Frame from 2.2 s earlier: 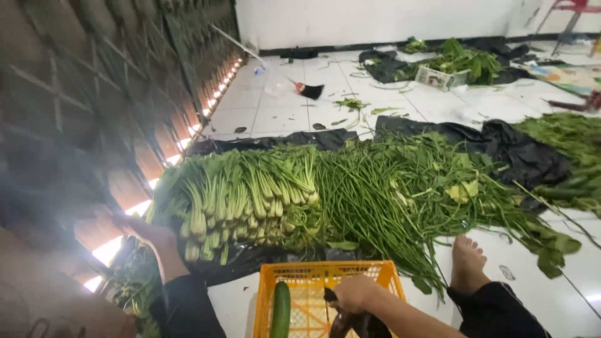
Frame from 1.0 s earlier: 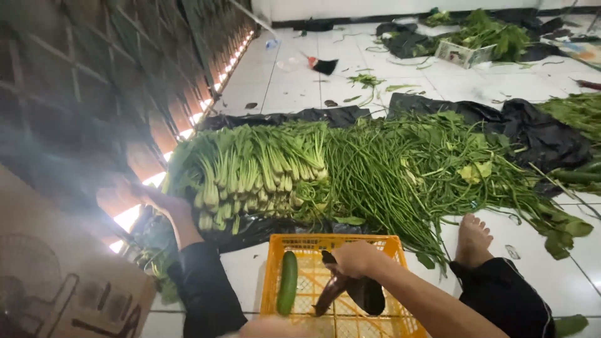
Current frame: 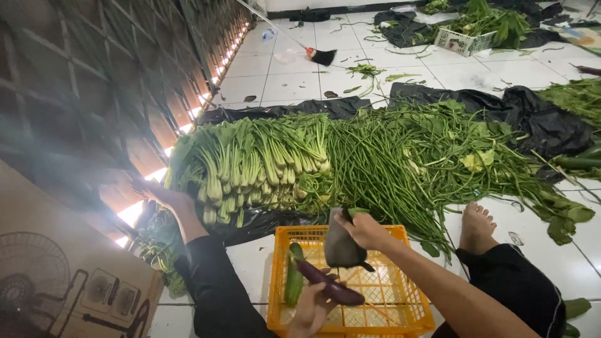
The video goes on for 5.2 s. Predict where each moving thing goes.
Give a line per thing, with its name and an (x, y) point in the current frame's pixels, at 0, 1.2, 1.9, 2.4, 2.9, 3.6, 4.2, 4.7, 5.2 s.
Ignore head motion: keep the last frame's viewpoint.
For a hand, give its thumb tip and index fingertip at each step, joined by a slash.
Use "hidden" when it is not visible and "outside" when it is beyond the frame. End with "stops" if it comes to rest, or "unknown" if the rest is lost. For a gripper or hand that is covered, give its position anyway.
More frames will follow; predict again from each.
dark gray cloth: (343, 244) (339, 225) (331, 230) (332, 237) (360, 282) (340, 239) (322, 234) (321, 231) (337, 244)
left hand: (322, 287)/(327, 272) (314, 276)/(333, 281) (322, 275)/(334, 279) (320, 274)/(328, 262) (312, 269)/(320, 262) (323, 275)/(332, 262) (322, 278)/(327, 264) (310, 271)/(318, 266) (334, 287)/(334, 270)
right hand: (336, 219)/(346, 228) (351, 233)/(347, 204) (343, 245)/(327, 229) (350, 251)/(330, 243) (357, 270)/(350, 271) (335, 229)/(332, 232) (340, 254)/(317, 236) (340, 216)/(328, 204) (332, 221)/(328, 231)

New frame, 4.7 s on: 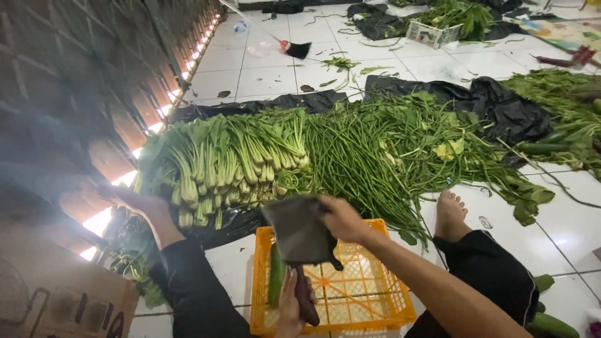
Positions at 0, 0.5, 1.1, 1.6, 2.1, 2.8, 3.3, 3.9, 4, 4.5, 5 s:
dark gray cloth: (300, 230) (318, 243) (304, 212) (324, 247) (295, 230) (314, 250) (297, 239) (312, 255) (306, 239) (304, 231) (310, 244)
left hand: (292, 272)/(299, 267) (315, 286)/(315, 269) (313, 286)/(312, 271) (314, 288)/(312, 267) (314, 286)/(311, 269) (311, 286)/(302, 264) (304, 287)/(302, 270) (304, 286)/(303, 270) (307, 287)/(305, 270) (298, 285)/(297, 272) (308, 291)/(303, 272)
right hand: (319, 214)/(307, 203) (312, 220)/(308, 230) (319, 191)/(312, 205) (324, 220)/(315, 238) (303, 243)/(297, 227) (318, 222)/(312, 240) (298, 260)/(290, 251) (309, 225)/(304, 243) (309, 220)/(310, 238) (313, 211)/(309, 224) (308, 220)/(312, 240)

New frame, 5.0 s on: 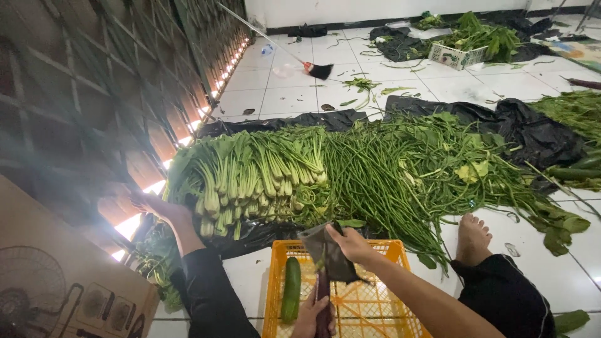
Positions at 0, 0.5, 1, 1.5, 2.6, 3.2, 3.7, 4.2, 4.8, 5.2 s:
purple eggplant: (323, 299) (311, 298) (319, 310) (319, 296) (327, 296) (313, 289) (326, 279) (326, 273) stops
dark gray cloth: (329, 253) (336, 227) (307, 256) (327, 227) (338, 257) (353, 266) (338, 246) (350, 259) stops
left hand: (326, 300)/(321, 281) (305, 286)/(313, 287) (305, 287)/(320, 285) (314, 288)/(318, 273) (323, 284)/(326, 274) (305, 274)/(312, 268) (331, 286)/(317, 262) (329, 286)/(328, 264) (327, 284)/(326, 264) (329, 289)/(328, 267)
right hand: (327, 229)/(331, 249) (348, 195)/(350, 219) (329, 279)/(303, 271) (334, 226)/(324, 219) (336, 259)/(326, 246) (345, 250)/(342, 248) (332, 231)/(330, 233) (334, 234)/(345, 238) (336, 230)/(345, 236) (339, 236)/(352, 239)

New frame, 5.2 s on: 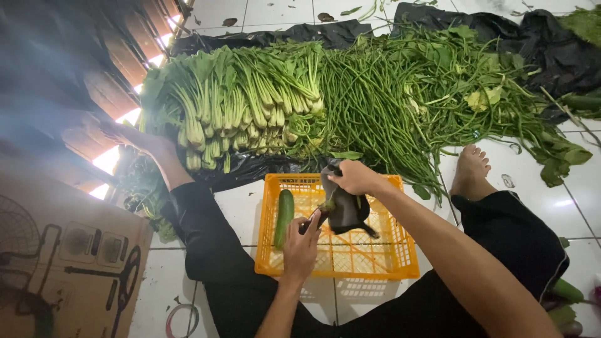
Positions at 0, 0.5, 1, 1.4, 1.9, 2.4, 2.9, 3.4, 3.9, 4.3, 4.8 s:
purple eggplant: (316, 218) (304, 225) (315, 240) (310, 247) (293, 231) (328, 256) (323, 248) (305, 226) (262, 211) (312, 219) (259, 205)
dark gray cloth: (346, 205) (332, 158) (313, 176) (303, 194) (322, 239) (292, 208) (299, 212) (327, 211) (282, 223) (327, 237) (271, 218)
left hand: (319, 233)/(319, 211) (306, 232)/(295, 211) (309, 238)/(311, 217) (300, 232)/(308, 220) (289, 232)/(285, 210) (310, 240)/(315, 232) (317, 244)/(307, 218) (312, 244)/(292, 212) (293, 244)/(280, 226) (321, 251)/(305, 217) (288, 237)/(280, 224)
right hand: (332, 179)/(346, 182) (334, 152)/(340, 160) (322, 165)/(319, 183) (302, 227)/(296, 209) (304, 217)/(314, 231) (311, 240)/(290, 216) (317, 242)/(300, 212) (320, 192)/(315, 179) (303, 244)/(281, 231) (326, 220)/(320, 223) (276, 235)/(265, 228)

